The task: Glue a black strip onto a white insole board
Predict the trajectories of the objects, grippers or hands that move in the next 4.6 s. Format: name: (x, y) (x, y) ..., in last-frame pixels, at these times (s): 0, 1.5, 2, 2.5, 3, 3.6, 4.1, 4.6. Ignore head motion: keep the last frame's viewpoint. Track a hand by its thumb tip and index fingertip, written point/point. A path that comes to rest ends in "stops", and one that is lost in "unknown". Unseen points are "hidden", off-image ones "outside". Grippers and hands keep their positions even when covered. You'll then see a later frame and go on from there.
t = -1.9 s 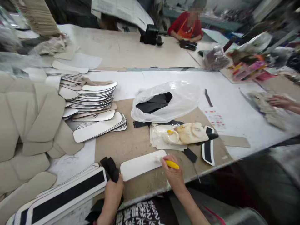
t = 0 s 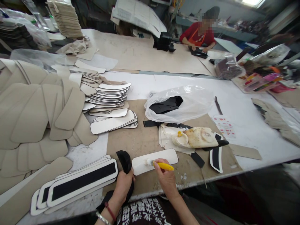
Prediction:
yellow-handled glue brush: (162, 166) (146, 178) (163, 169) (146, 160) (147, 162) (177, 162) (171, 153) (171, 152)
black strip: hidden (135, 184) (153, 175) (153, 169) (150, 171) (154, 166) (154, 160) (153, 160)
bundle of black strips: (126, 166) (120, 179) (122, 179) (128, 171) (127, 169) (128, 169) stops
left hand: (133, 168)/(134, 180) (134, 175)/(134, 172) (132, 172)/(130, 171) (136, 165)/(134, 165) (136, 165)/(135, 171) (135, 165)/(134, 175) (137, 164)/(134, 175) (138, 164)/(135, 174)
right hand: (156, 163)/(154, 163) (138, 183)/(140, 185) (158, 172)/(160, 177) (146, 162)/(146, 165) (147, 165)/(147, 166) (175, 166)/(174, 166) (174, 155)/(173, 155) (172, 153)/(172, 155)

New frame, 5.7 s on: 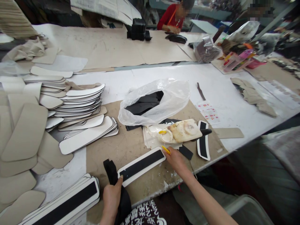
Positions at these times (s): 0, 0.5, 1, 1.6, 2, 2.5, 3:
yellow-handled glue brush: (166, 151) (169, 154) (169, 160) (134, 171) (130, 184) (129, 191) (131, 185)
white insole board: (142, 166) (144, 167) (135, 179) (103, 194) (98, 199) (98, 201) (95, 207)
black strip: (142, 166) (144, 166) (136, 177) (105, 190) (100, 195) (101, 197) (98, 203)
bundle of black strips: (115, 181) (111, 185) (88, 208) outside outside outside outside
left hand: (122, 175)/(121, 190) (119, 176)/(121, 178) (102, 197)/(105, 186) outside/(61, 210) outside/(56, 216) outside/(59, 224) outside
right hand: (164, 151)/(167, 154) (161, 157)/(165, 161) (158, 162)/(159, 165) (121, 175)/(128, 177) (114, 187)/(123, 184) (114, 193)/(123, 194) (115, 189)/(122, 188)

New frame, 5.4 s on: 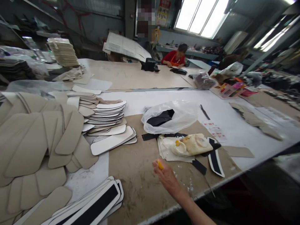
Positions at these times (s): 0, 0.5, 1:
yellow-handled glue brush: (160, 165) (135, 136) (126, 148)
right hand: (154, 163)/(154, 170) (134, 137)/(136, 137) (123, 150)/(126, 144)

